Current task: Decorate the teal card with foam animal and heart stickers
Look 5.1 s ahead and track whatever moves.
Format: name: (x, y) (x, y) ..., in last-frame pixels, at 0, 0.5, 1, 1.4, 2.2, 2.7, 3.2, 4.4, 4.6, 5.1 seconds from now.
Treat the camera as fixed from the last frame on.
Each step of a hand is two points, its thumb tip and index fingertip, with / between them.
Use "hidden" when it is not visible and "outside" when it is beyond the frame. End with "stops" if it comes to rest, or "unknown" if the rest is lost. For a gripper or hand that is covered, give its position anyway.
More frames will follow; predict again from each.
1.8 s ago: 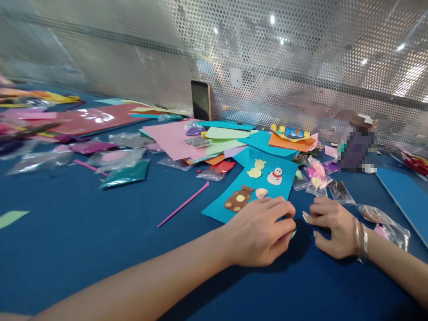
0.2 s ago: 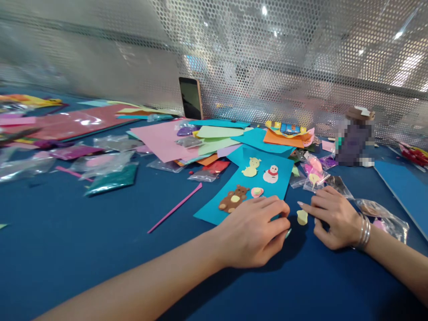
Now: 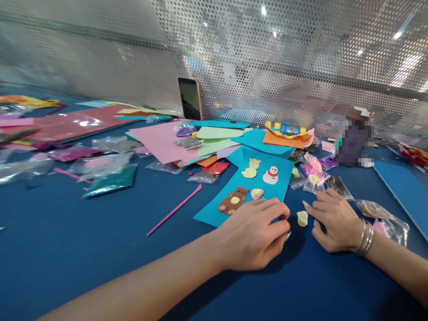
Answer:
right hand: (316, 220)/(304, 212) (316, 228)/(305, 229) (314, 228)/(305, 233) (315, 224)/(294, 219) (314, 232)/(300, 230) (312, 233)/(295, 225) (314, 236)/(311, 237) (299, 220)/(293, 195) (297, 220)/(294, 194) (298, 232)/(294, 195)

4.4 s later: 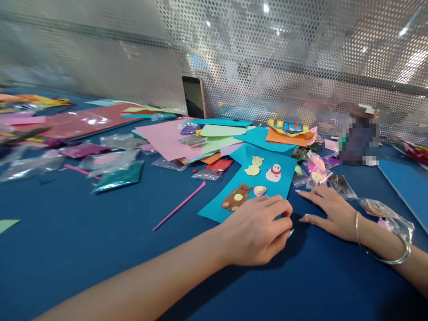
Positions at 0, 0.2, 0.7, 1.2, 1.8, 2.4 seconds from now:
right hand: (302, 217)/(296, 193) (300, 217)/(296, 191) (301, 229)/(297, 192) (303, 211)/(297, 194) (299, 219)/(298, 191) (307, 211)/(296, 192)

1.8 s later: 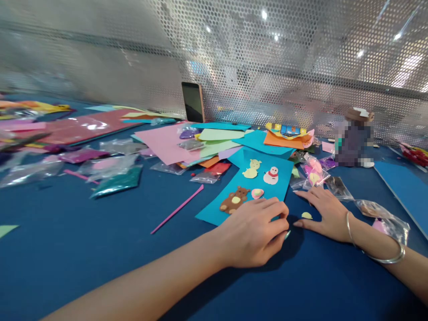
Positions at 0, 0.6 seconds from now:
right hand: (296, 221)/(295, 194) (303, 213)/(293, 195)

